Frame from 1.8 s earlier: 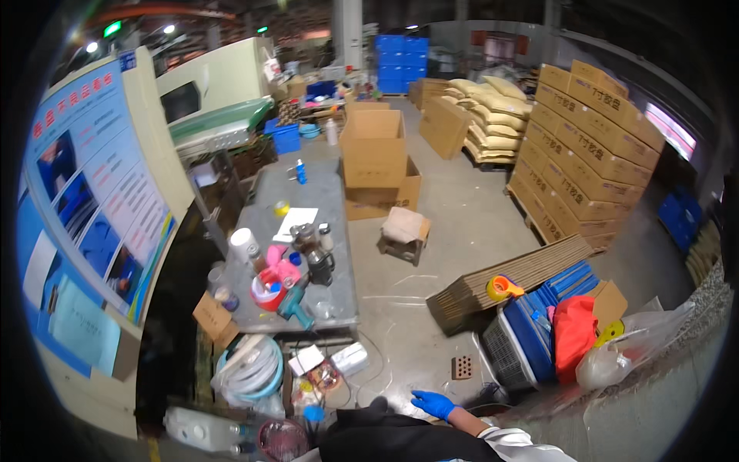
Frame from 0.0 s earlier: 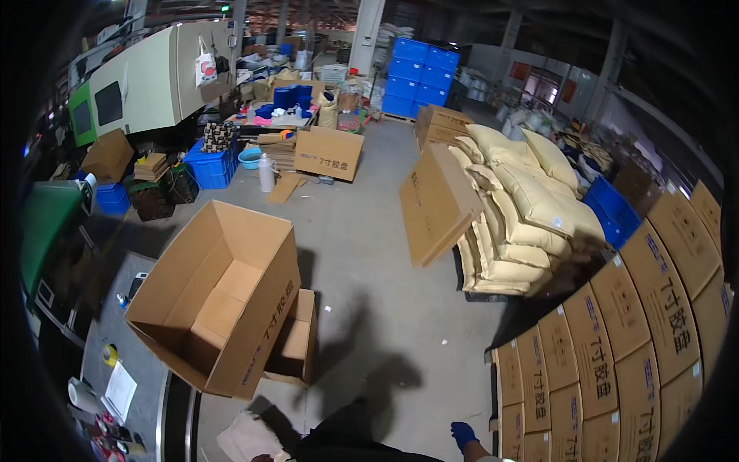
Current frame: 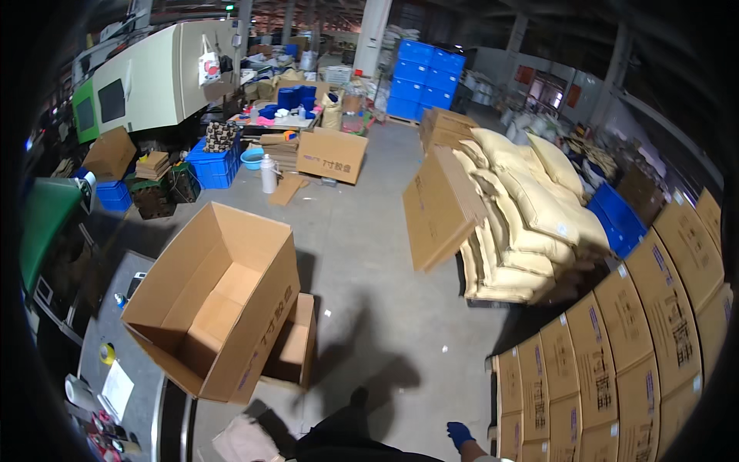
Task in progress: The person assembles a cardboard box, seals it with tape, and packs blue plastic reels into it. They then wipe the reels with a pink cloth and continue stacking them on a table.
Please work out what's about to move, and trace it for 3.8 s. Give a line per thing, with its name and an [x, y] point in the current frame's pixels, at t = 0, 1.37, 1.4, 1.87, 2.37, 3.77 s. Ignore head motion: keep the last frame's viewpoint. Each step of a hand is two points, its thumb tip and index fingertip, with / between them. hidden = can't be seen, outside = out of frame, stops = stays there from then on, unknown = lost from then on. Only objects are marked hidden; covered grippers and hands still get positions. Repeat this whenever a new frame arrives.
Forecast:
left hand: [273, 452]/[271, 451] [341, 214]/[336, 221] [344, 205]/[339, 212] [359, 165]/[354, 170] [358, 160]/[355, 164] [340, 156]/[334, 160]
right hand: [446, 426]/[444, 423] [407, 194]/[406, 199] [406, 193]/[405, 198] [414, 163]/[414, 167] [388, 133]/[387, 137] [339, 141]/[337, 142]

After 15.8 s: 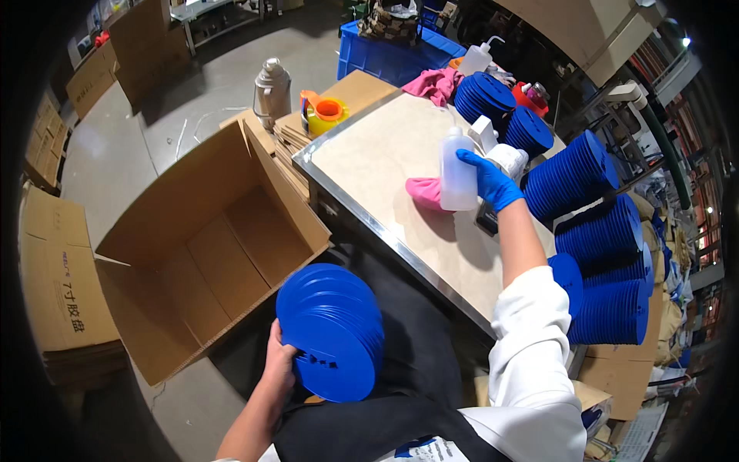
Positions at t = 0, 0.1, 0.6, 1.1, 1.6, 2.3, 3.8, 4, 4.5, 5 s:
translucent squeeze bottle: [458, 171] [455, 165] [475, 135] [439, 206] [441, 221] [494, 164] [484, 160] stops
pink cloth pad: [425, 193] [425, 193] [425, 193] [425, 193] [425, 193] [425, 193] [481, 278] [451, 335] [441, 315] [414, 290]
stack of blue plastic reels: [331, 335] [330, 332] [327, 328] [330, 325] [339, 336] [355, 336] [366, 342] [376, 318] stops
left hand: [302, 337]/[290, 312] [305, 335]/[294, 311] [301, 334]/[292, 311] [305, 336]/[291, 304] [308, 341]/[306, 305] [316, 348]/[304, 297] [327, 355]/[308, 307] [346, 342]/[316, 298] [344, 350]/[321, 308] [349, 351]/[328, 310]
right hand: [467, 148]/[455, 150] [458, 143]/[448, 147] [477, 126]/[484, 114] [422, 220]/[448, 202] [423, 235]/[451, 217] [476, 156]/[505, 152] [491, 269]/[488, 256] [473, 325]/[461, 309] [445, 305]/[456, 285] [405, 289]/[419, 266]

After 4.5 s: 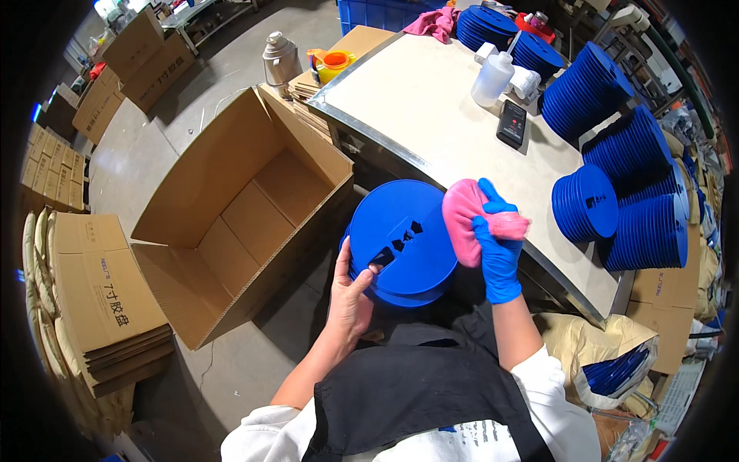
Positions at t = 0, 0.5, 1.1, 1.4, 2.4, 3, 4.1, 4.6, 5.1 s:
pink cloth pad: [469, 221] [439, 201] [461, 218] [485, 220] [446, 219] [354, 262] [282, 254] [428, 229] [361, 231]
stack of blue plastic reels: [402, 243] [405, 242] [398, 237] [406, 220] [389, 243] [407, 219] [404, 239] [382, 246] [384, 276]
bunch of spoked blue reels: hidden hidden hidden hidden [317, 294] [310, 313] [311, 306] stops
left hand: [376, 273]/[352, 237] [381, 274]/[359, 238] [376, 267]/[358, 235] [387, 248]/[364, 214] [366, 271]/[347, 236] [355, 292]/[345, 255] [364, 285]/[348, 248] [358, 275]/[341, 243] [358, 281]/[342, 246]
right hand: [474, 215]/[483, 195] [432, 205]/[443, 182] [462, 215]/[462, 209] [448, 230]/[452, 209] [449, 216]/[464, 193] [366, 266]/[350, 242] [294, 263]/[286, 239] [429, 236]/[441, 208] [377, 235]/[374, 205]

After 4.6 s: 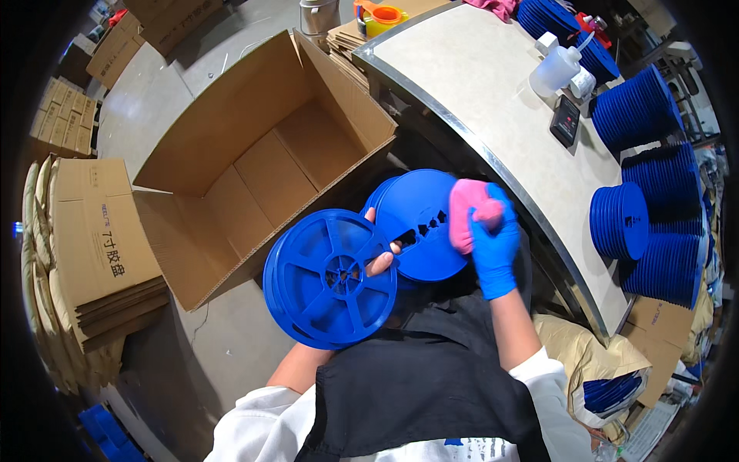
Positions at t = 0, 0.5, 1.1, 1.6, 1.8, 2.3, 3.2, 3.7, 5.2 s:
pink cloth pad: [471, 214] [399, 204] [489, 207] [304, 309] [326, 214] [423, 228] [473, 219] [347, 308] [396, 265]
stack of blue plastic reels: [418, 224] [414, 256] [424, 220] [425, 221] [433, 212] [397, 210] [408, 224] [424, 223] [415, 211]
bunch of spoked blue reels: [333, 278] [331, 281] [329, 270] [325, 239] [323, 274] [327, 283] [325, 283] [318, 252] [323, 292]
left hand: [389, 253]/[370, 213] [387, 259]/[371, 217] [394, 242]/[373, 202] [382, 271]/[364, 224] [374, 271]/[355, 224] [373, 258]/[352, 215] [382, 250]/[360, 210] [381, 266]/[365, 222] [374, 260]/[356, 216]
right hand: [469, 221]/[486, 193] [415, 211]/[419, 177] [499, 202]/[494, 196] [326, 313]/[302, 284] [332, 218]/[328, 182] [429, 233]/[440, 199] [475, 214]/[481, 199] [351, 318]/[346, 285] [408, 278]/[395, 261]

